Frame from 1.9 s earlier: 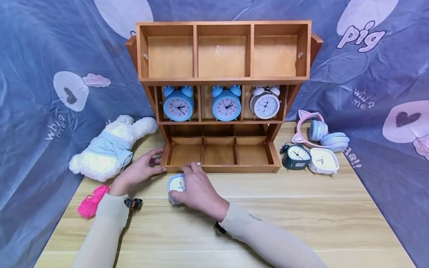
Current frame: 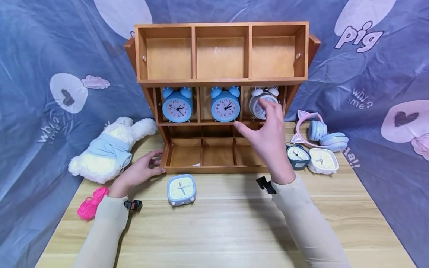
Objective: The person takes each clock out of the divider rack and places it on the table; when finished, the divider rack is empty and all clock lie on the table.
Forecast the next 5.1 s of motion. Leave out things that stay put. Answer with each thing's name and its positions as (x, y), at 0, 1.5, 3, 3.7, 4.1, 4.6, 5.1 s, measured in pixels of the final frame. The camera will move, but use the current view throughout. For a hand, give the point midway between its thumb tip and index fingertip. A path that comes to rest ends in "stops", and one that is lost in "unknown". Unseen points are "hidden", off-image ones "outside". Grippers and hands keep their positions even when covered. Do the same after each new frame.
white twin-bell alarm clock: (265, 106) (264, 106) (264, 106) (265, 106) (265, 108) (266, 112) (264, 126)
right hand: (252, 110) (269, 103) (270, 103) (270, 104) (270, 106) (270, 109) (269, 124)

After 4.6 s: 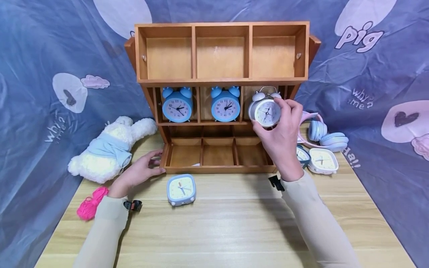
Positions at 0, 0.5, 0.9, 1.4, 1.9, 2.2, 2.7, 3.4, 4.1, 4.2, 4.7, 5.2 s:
white twin-bell alarm clock: (266, 112) (264, 126) (259, 135) (252, 147) (242, 158) (237, 164) (231, 173) (222, 184) (218, 189) stops
right hand: (270, 109) (269, 124) (264, 135) (256, 147) (246, 159) (240, 165) (233, 174) (225, 185) (220, 189) stops

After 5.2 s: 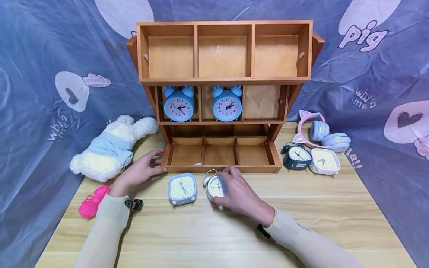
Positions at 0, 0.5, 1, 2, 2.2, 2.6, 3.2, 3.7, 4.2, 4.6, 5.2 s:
right hand: (219, 188) (218, 187) (219, 188) (221, 164) (221, 156) (222, 141) (224, 117) (228, 106) (227, 102) stops

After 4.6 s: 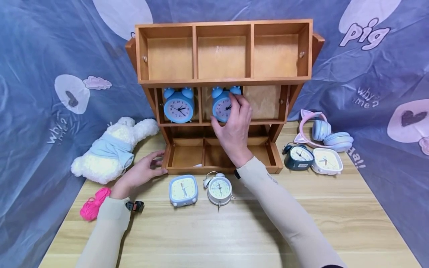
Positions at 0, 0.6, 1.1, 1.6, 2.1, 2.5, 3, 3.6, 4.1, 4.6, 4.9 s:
blue twin-bell alarm clock: (227, 108) (227, 108) (226, 108) (226, 108) (226, 108) (226, 111) (227, 116) (229, 126) (232, 135) (236, 146) (238, 154)
right hand: (224, 103) (225, 102) (225, 102) (225, 102) (225, 103) (224, 105) (224, 111) (228, 122) (231, 132) (235, 144) (237, 152)

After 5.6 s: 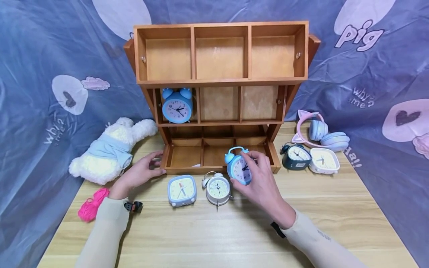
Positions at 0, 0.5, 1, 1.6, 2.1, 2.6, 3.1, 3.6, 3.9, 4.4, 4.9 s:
blue twin-bell alarm clock: (241, 169) (243, 177) (245, 185) (246, 190) stops
right hand: (242, 167) (243, 175) (246, 184) (246, 189) (246, 189) (247, 189) (246, 190) (246, 189) (245, 184) (231, 173) (213, 154)

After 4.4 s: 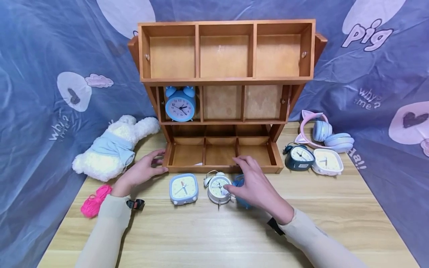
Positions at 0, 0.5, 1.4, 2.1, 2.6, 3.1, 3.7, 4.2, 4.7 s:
right hand: (233, 173) (216, 153) (191, 119) (176, 106) stops

